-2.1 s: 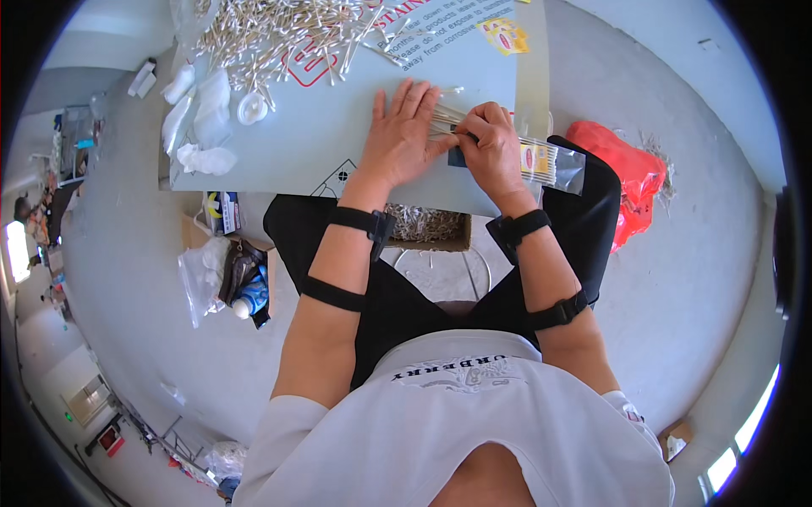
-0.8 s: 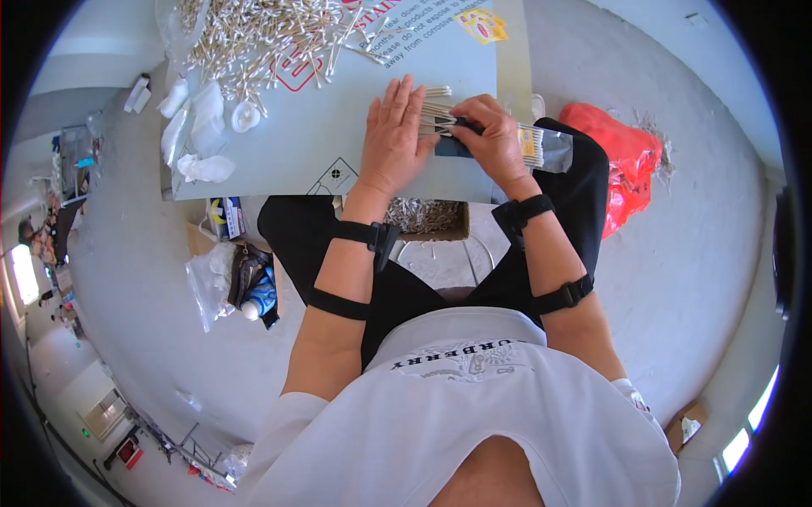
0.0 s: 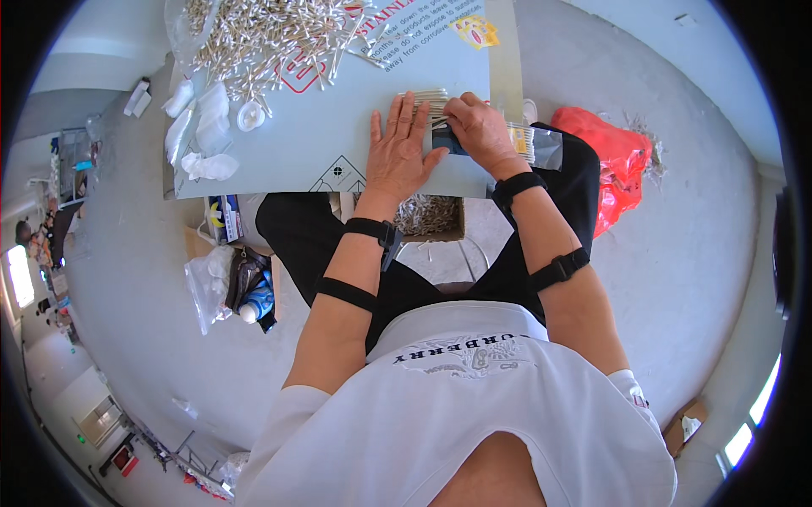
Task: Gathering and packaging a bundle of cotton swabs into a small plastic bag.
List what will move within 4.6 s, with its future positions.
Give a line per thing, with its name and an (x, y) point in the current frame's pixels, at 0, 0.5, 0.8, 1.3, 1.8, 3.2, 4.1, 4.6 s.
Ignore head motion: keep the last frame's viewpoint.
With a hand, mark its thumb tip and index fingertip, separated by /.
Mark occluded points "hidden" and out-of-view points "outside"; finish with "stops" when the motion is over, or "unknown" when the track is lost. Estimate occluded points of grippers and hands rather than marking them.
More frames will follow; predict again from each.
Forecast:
right hand: (451, 117)/(449, 114) (454, 116)/(454, 117) (456, 116)/(452, 119) (452, 133)/(453, 127) (453, 129)/(457, 126) (463, 118)/(460, 116) (452, 138)/(454, 138) (452, 149)/(453, 139)

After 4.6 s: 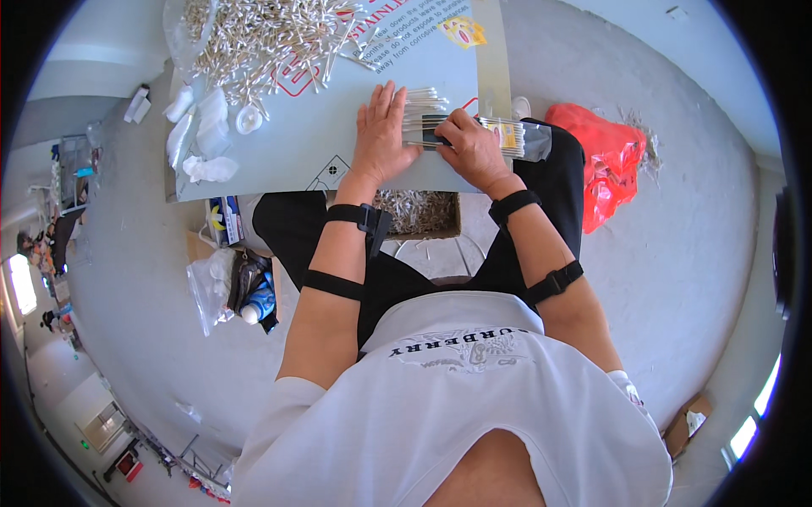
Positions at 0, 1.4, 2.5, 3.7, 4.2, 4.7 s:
bundle of cotton swabs: (422, 117) (431, 125) (441, 118) (438, 125) stops
left hand: (416, 146)/(402, 88) (404, 99)/(399, 79) (456, 149)/(430, 99) (422, 105)/(400, 80) (444, 152)/(428, 105) (453, 156)/(436, 109)
right hand: (444, 146)/(445, 136) (452, 106)/(450, 89) (469, 109)/(466, 95) (453, 108)/(453, 90) (451, 147)/(444, 112) (451, 141)/(449, 117)

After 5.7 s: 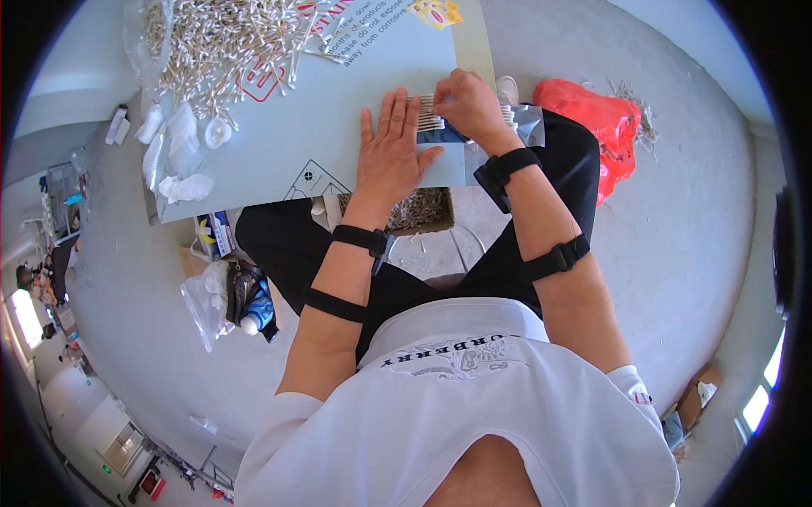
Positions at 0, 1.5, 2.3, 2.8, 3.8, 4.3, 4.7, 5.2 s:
bundle of cotton swabs: (426, 114) (457, 120) (480, 122) (486, 123) hidden hidden hidden hidden
bundle of cotton swabs: hidden hidden hidden hidden (347, 70) (383, 97) (379, 96) (381, 103)
small clear plastic bag with yellow label: (521, 125) (496, 123) (506, 119) (500, 120) stops
right hand: (437, 107)/(439, 102) (499, 109)/(512, 84) (505, 101)/(495, 113) (531, 103)/(526, 104) (363, 65)/(360, 47) (398, 101)/(399, 94) (402, 102)/(399, 86) (407, 110)/(394, 89)

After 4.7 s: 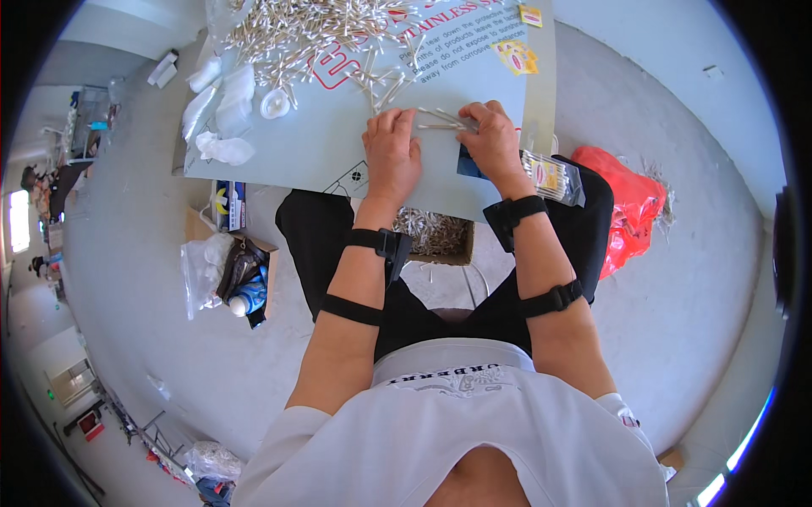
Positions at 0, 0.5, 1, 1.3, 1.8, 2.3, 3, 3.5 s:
bundle of cotton swabs: (443, 120) (443, 127) (446, 127) (449, 140) (447, 146) stops
left hand: (416, 143)/(416, 111) (424, 144)/(426, 125) (420, 134)/(431, 113) (415, 139)/(418, 120) (398, 99)/(395, 96) (388, 121)/(384, 112) (368, 111)/(357, 112) (351, 111)/(346, 116)
right hand: (463, 132)/(464, 117) (465, 141)/(459, 119) (475, 140)/(467, 124) (464, 146)/(459, 133) (460, 151)/(457, 143) (458, 145)/(458, 131) (459, 151)/(459, 142) (460, 149)/(460, 143)

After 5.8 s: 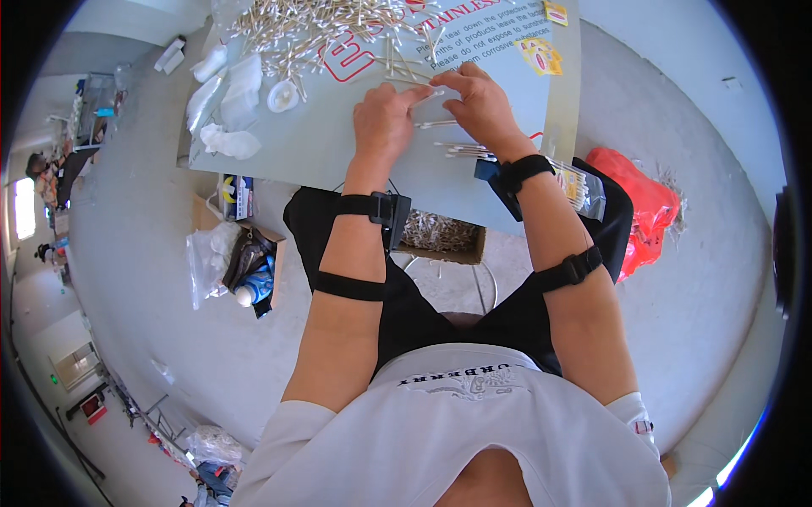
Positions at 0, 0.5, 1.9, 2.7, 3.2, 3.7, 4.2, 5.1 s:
bundle of cotton swabs: (464, 151) (464, 151) (464, 151) (496, 145) (499, 148) (495, 140) (499, 155) (493, 153)
left hand: (405, 112)/(423, 95) (388, 85)/(401, 70) (419, 100)/(421, 70) (487, 132)/(465, 89) (496, 133)/(473, 90) (500, 144)/(476, 97) (477, 119)/(472, 93) (484, 192)/(479, 139)
right hand: (447, 103)/(439, 90) (464, 117)/(463, 114) (453, 94)/(455, 92) (543, 127)/(542, 106) (540, 126)/(526, 106) (549, 132)/(535, 112) (536, 131)/(523, 112) (506, 172)/(510, 172)

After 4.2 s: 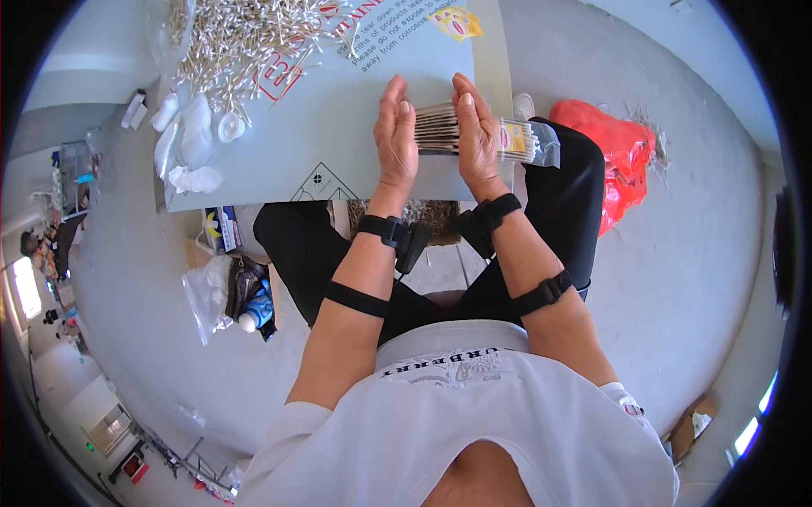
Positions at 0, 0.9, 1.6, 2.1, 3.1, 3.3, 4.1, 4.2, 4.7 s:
left hand: (404, 100)/(398, 77) (437, 169)/(418, 118) (397, 128)/(376, 91) (354, 53)/(343, 58) (435, 143)/(427, 95) (429, 145)/(424, 96) (440, 154)/(418, 98) (439, 141)/(409, 92) (401, 102)/(386, 76)
right hand: (468, 95)/(454, 81) (452, 143)/(456, 143) (459, 142)/(458, 137) (460, 141)/(463, 138) (464, 130)/(463, 127) (461, 147)/(463, 146) (457, 137)/(457, 126) (456, 118)/(458, 100) (454, 99)/(451, 83)

